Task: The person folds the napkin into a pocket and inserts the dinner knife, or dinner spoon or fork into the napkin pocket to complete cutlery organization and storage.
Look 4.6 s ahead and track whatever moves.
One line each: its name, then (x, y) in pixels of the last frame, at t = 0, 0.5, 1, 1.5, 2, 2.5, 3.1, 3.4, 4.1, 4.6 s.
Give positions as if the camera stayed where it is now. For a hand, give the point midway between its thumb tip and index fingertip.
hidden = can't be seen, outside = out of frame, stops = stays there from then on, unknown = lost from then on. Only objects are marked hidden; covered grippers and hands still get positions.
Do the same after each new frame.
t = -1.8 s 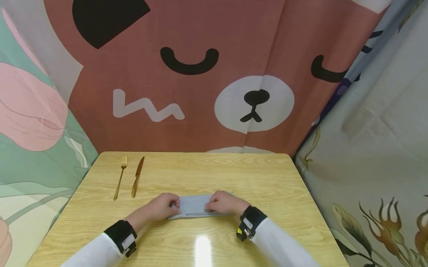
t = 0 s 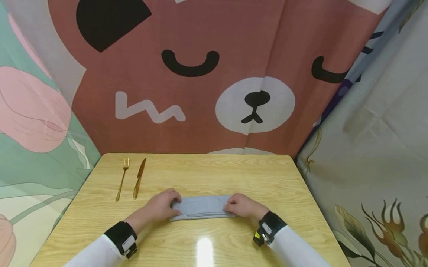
light blue-gray cloth napkin: (203, 207) (203, 207) (204, 207) (204, 207) (205, 194) (204, 205) (204, 209) (204, 210) (205, 206) (207, 206)
left hand: (183, 209) (184, 206) (182, 207) (182, 207) (185, 198) (183, 208) (187, 208) (187, 207) (187, 219) (201, 236)
right hand: (231, 211) (223, 198) (225, 206) (229, 206) (233, 197) (232, 211) (230, 217) (229, 221) (231, 201) (218, 184)

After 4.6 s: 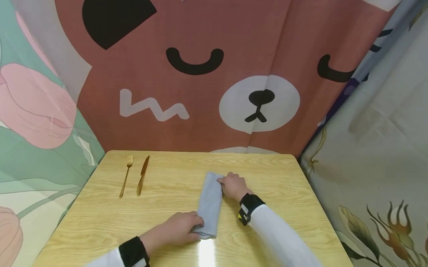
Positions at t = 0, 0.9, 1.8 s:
left hand: (203, 234) (221, 232) unknown
right hand: (221, 183) (216, 183) (211, 199)

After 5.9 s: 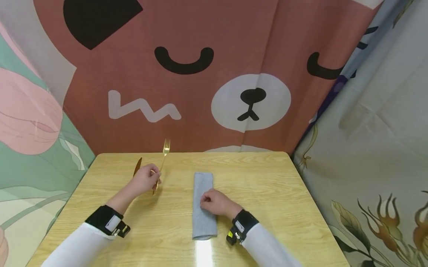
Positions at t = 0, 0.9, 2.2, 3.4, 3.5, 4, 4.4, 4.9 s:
gold fork: (162, 166) (200, 181) (205, 181) (200, 171) (201, 173) (203, 181) (202, 184) (201, 192)
left hand: (161, 175) (201, 190) (206, 213) (222, 242) (222, 242) unknown
right hand: (202, 205) (200, 179) (207, 168) (204, 158) (204, 160) (204, 171) (203, 176) (203, 183)

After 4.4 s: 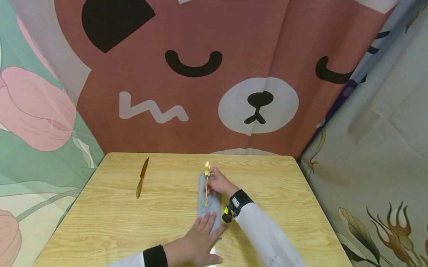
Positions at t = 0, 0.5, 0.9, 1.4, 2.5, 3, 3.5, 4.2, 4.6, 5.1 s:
gold fork: (207, 185) (206, 193) (205, 197) (205, 199) (205, 202) stops
right hand: (208, 177) (208, 184) (207, 189) (207, 191) (206, 198) (207, 199) (207, 197) (209, 187) (208, 196) (215, 202)

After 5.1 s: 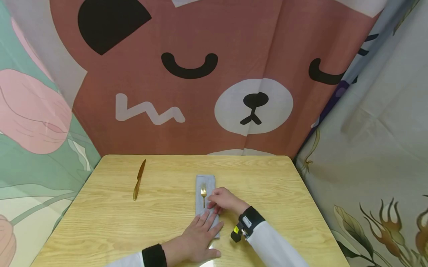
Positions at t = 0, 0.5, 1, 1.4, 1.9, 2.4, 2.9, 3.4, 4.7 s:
left hand: (224, 239) (225, 244) (223, 253) (223, 259) (222, 260) (190, 205) (143, 180) (138, 188) unknown

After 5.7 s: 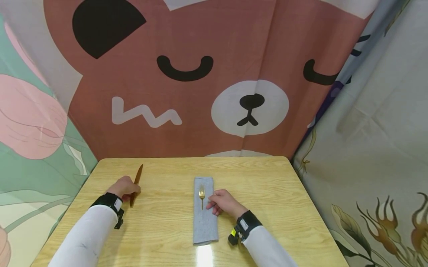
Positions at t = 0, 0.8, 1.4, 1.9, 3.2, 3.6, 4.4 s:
gold dinner knife: (136, 185) (136, 186) (135, 187) (135, 188) (194, 178) (202, 182) (208, 187)
left hand: (136, 192) (135, 193) (135, 195) (137, 194) (196, 190) (205, 196) (211, 202)
right hand: (212, 201) (212, 202) (213, 202) (211, 203) (202, 189) (203, 183) (210, 175)

